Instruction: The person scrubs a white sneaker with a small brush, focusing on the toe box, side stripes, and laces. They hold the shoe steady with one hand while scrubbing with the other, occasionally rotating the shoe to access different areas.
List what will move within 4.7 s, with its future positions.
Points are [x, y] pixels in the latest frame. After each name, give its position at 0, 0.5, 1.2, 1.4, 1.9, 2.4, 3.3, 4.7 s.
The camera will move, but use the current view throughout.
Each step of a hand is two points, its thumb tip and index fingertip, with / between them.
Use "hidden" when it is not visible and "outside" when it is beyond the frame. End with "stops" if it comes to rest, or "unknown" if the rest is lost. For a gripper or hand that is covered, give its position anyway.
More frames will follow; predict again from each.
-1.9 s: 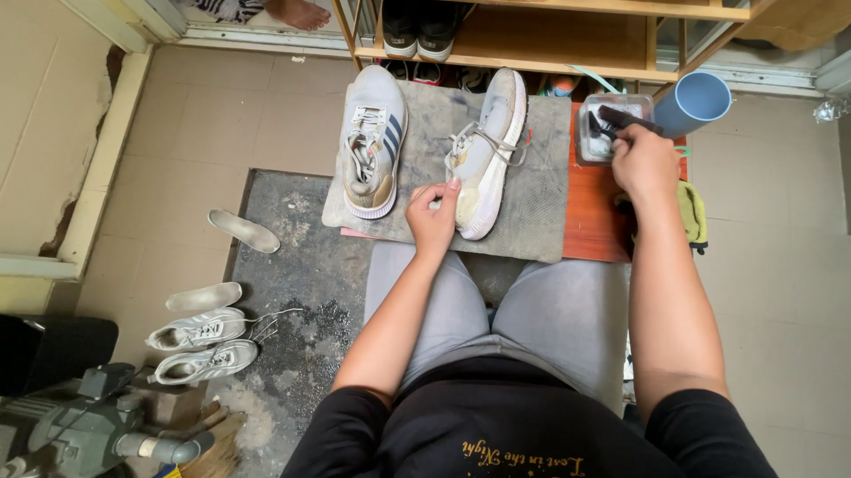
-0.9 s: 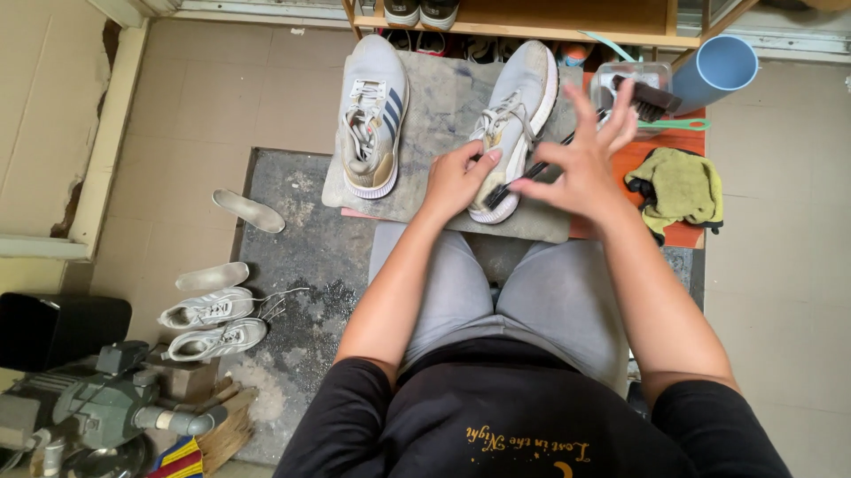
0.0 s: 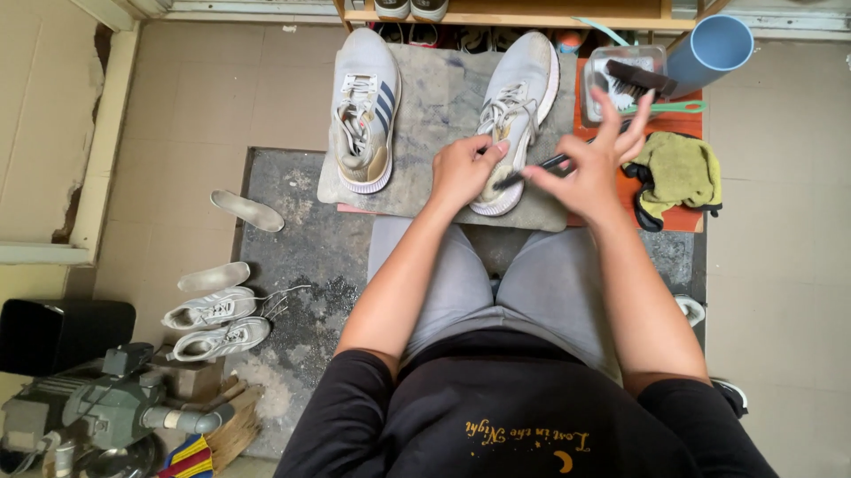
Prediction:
small black toothbrush-style brush: [549, 163] [551, 179] [569, 157] [575, 146] [563, 155] [558, 167] [577, 156] [552, 186]
left hand: [504, 149]/[500, 159] [518, 145]/[512, 159] [520, 140]/[507, 166] [523, 140]/[511, 165] [524, 140]/[504, 167] [516, 142]/[490, 167] [516, 143]/[489, 166] [503, 146]/[500, 161]
right hand: [523, 169]/[562, 159] [519, 188]/[562, 177] [539, 158]/[585, 165] [549, 145]/[597, 157] [535, 161]/[579, 160] [528, 177]/[571, 175] [553, 153]/[601, 161] [525, 183]/[568, 197]

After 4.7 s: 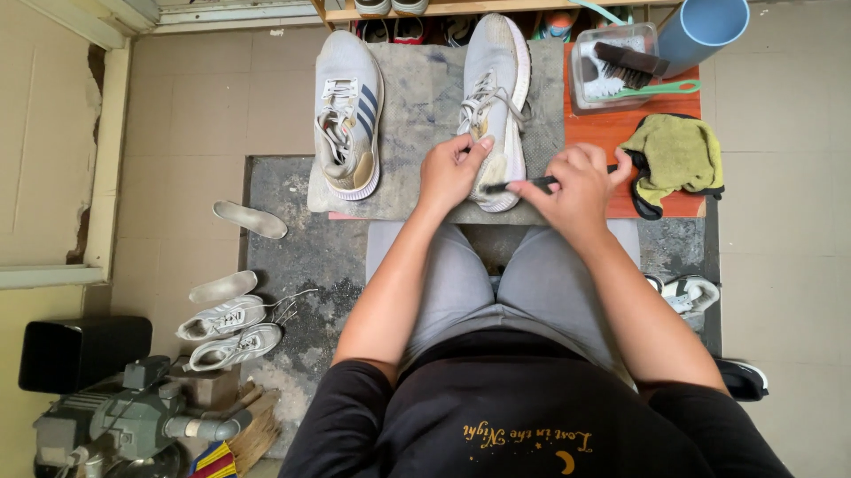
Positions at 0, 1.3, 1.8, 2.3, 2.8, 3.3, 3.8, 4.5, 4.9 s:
small black toothbrush-style brush: [539, 182] [536, 183] [541, 172] [535, 179] [525, 194] [530, 185] [537, 173] [534, 187] [541, 173]
right hand: [511, 181]/[556, 192] [521, 186]/[559, 199] [531, 173]/[566, 193] [522, 181]/[559, 196] [511, 196]/[550, 205] [514, 187]/[554, 196] [523, 172]/[561, 184] [519, 189]/[557, 194] [529, 177]/[568, 185]

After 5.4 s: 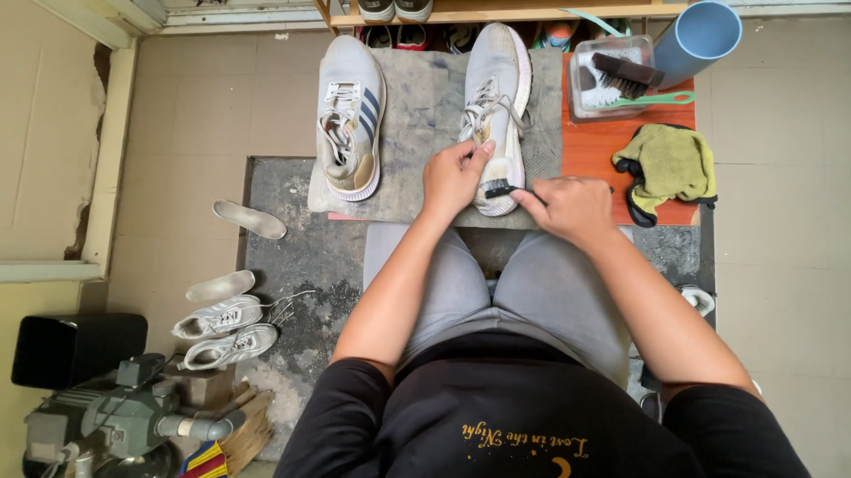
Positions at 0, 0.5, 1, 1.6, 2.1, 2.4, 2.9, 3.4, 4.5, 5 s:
white sneaker with loose laces: [496, 117] [497, 117] [490, 120] [498, 137] [499, 138] [500, 139] stops
small black toothbrush-style brush: [528, 191] [517, 191] [540, 169] [526, 153] [544, 127] [539, 135] [515, 158] [504, 175] [509, 164] [557, 124]
left hand: [489, 148]/[484, 165] [489, 148]/[485, 166] [500, 191]/[481, 162] [470, 203]/[475, 155] [486, 209]/[473, 165] [485, 213]/[472, 166] [486, 214]/[472, 170] [490, 215]/[475, 166] [494, 217]/[479, 151] [494, 207]/[474, 152]
right hand: [516, 193]/[547, 203] [512, 192]/[542, 204] [537, 172]/[564, 186] [504, 157]/[531, 154] [519, 129]/[558, 125] [508, 148]/[552, 140] [484, 166]/[523, 161] [484, 179]/[527, 184] [482, 173]/[527, 170] [550, 148]/[563, 132]

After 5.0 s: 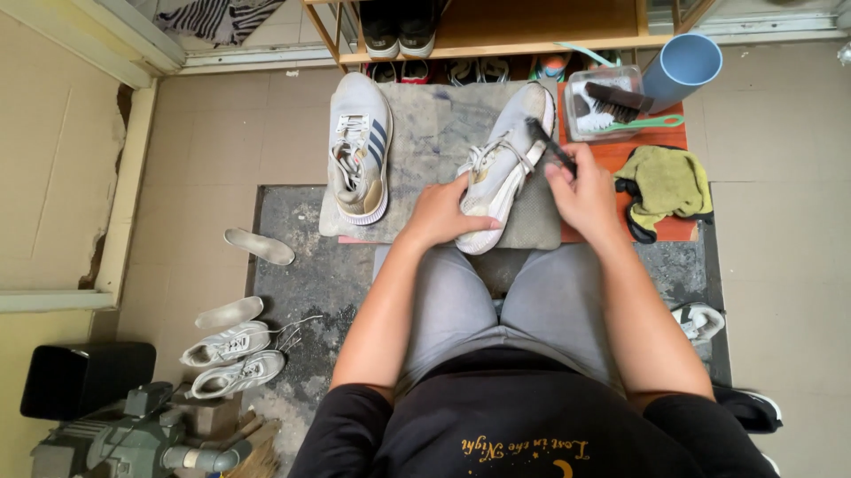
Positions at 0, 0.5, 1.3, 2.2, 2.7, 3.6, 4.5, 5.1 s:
small black toothbrush-style brush: [555, 149] [598, 118] [559, 126] [537, 153] [534, 158] [533, 167] [523, 171] [524, 167]
right hand: [549, 171]/[560, 156] [615, 134]/[620, 128] [587, 129]/[590, 143] [521, 149]/[553, 147] [511, 156]/[554, 157] [512, 171]/[550, 173] [500, 182]/[530, 171] [499, 179]/[528, 169]

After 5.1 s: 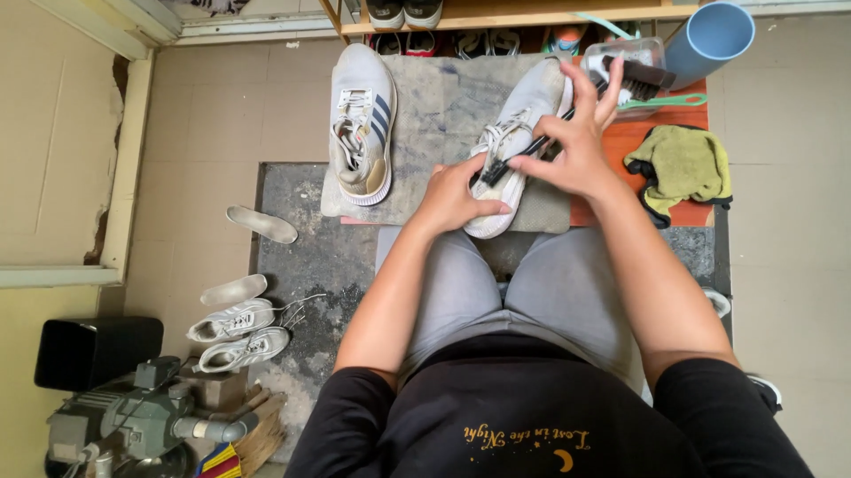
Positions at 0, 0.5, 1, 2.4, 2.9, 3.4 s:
small black toothbrush-style brush: [535, 146] [537, 146] [560, 122] [555, 121] [543, 129] [552, 123]
left hand: [509, 211]/[495, 158] [507, 209]/[496, 162] [505, 210]/[496, 162] [503, 212]/[486, 139] [505, 215]/[492, 143] [504, 213]/[487, 138]
right hand: [508, 159]/[539, 147] [511, 154]/[540, 147] [541, 119]/[572, 124] [535, 121]/[567, 119] [518, 134]/[553, 130] [527, 128]/[560, 125]

